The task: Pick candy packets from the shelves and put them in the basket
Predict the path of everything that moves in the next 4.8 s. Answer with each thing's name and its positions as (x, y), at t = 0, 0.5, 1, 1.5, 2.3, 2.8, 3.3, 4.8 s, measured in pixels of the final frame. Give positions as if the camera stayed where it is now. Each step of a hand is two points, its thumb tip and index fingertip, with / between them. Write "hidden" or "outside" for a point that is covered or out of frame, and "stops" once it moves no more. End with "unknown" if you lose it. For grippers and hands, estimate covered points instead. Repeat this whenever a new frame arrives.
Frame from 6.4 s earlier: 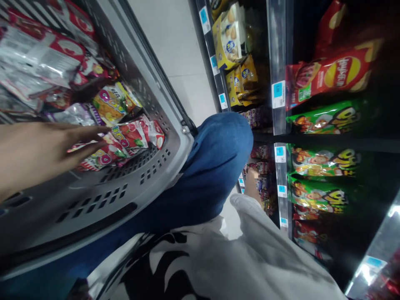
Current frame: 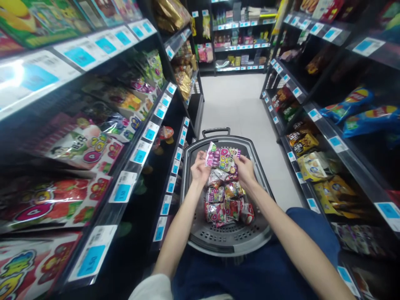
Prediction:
purple grape candy packet: (223, 158) (225, 158) (222, 158) (220, 158) (224, 161) (223, 164) (237, 156) hidden
left hand: (206, 160)/(203, 153) (214, 154)/(213, 160) (208, 152)/(209, 159) (207, 152)/(207, 160) (223, 167)/(223, 151) (234, 170)/(232, 163) (240, 163)/(237, 158) unknown
right hand: (233, 156)/(232, 154) (236, 150)/(237, 151) (235, 150)/(235, 151) (229, 156)/(231, 152) (232, 157)/(229, 158) (234, 160)/(230, 160) (250, 154)/(252, 146) (245, 137)/(248, 132)

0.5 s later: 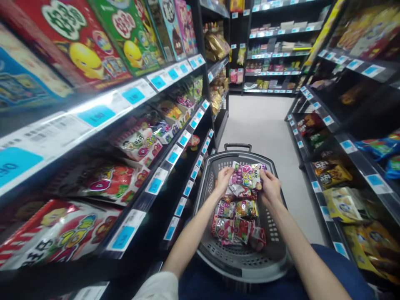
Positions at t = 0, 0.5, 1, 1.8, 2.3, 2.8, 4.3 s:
purple grape candy packet: (248, 175) (244, 174) (242, 174) (246, 177) (245, 180) (258, 175) hidden
left hand: (235, 169)/(233, 174) (230, 166)/(229, 172) (229, 165)/(227, 172) (241, 183)/(244, 167) (252, 188)/(251, 181) (259, 183)/(256, 177) unknown
right hand: (258, 169)/(258, 170) (258, 169)/(256, 170) (250, 174)/(252, 170) (253, 175)/(250, 175) (255, 178)/(251, 177) (270, 175)/(273, 168) (266, 158)/(269, 153)

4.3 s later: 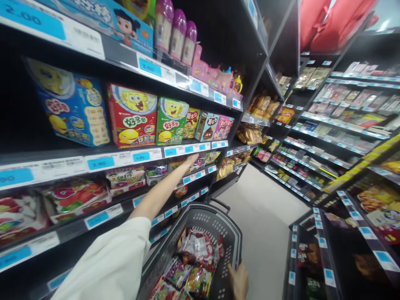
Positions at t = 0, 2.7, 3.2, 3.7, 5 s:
right hand: (232, 264)/(240, 261) (231, 261)/(239, 256) (231, 259)/(239, 256) (227, 266)/(238, 261) (229, 299)/outside

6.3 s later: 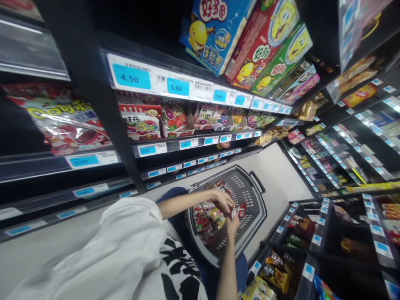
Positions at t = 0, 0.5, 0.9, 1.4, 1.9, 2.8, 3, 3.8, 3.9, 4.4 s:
red strawberry candy packet: (231, 209) (227, 201) (225, 202) (227, 211) (229, 207) (232, 212) (230, 208) (229, 198) (228, 198) (222, 164)
left hand: (228, 216)/(233, 209) (224, 199)/(225, 199) (225, 188)/(224, 188) (217, 200)/(219, 199) (218, 213)/(232, 192) (218, 208)/(225, 205) (219, 204)/(227, 201) (224, 200)/(225, 201) (223, 198)/(224, 201) (214, 154)/(215, 155)
right hand: (227, 213)/(231, 210) (215, 210)/(217, 208) (231, 206)/(228, 207) (236, 209)/(233, 210) (237, 209)/(233, 210) (239, 211)/(236, 210) (239, 211)/(237, 209) (225, 207)/(223, 206) (223, 206)/(222, 205) (211, 215)/(211, 216)

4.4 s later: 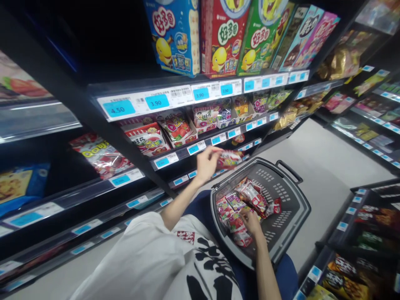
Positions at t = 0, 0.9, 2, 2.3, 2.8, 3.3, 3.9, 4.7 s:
red strawberry candy packet: (228, 159) (180, 120) (177, 125) (176, 123) (175, 122) (177, 123) (180, 128) (180, 128)
left hand: (219, 152)/(221, 152) (162, 116)/(168, 113) (192, 134)/(190, 133) (191, 133)/(189, 134) (190, 131)/(189, 132) (199, 132)/(192, 135) (206, 150)/(207, 142) (229, 210)/(228, 209)

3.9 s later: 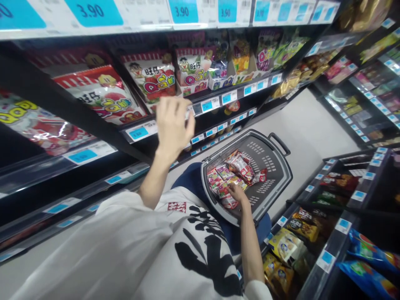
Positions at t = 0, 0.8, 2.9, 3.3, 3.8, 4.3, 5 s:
red and white candy packet: (223, 190) (224, 186) (222, 172) (232, 161) (225, 162) (216, 161) (214, 160)
left hand: (196, 117)/(197, 108) (220, 181)/(219, 180) (224, 175)/(224, 175) (218, 164)/(223, 162) (218, 155)/(218, 155) (212, 149)/(208, 154) (210, 150)/(207, 153)
right hand: (228, 189)/(227, 187) (229, 189)/(229, 186) (218, 173)/(219, 173) (240, 167)/(239, 166) (233, 168)/(232, 161) (211, 174)/(213, 171) (213, 172)/(214, 173)

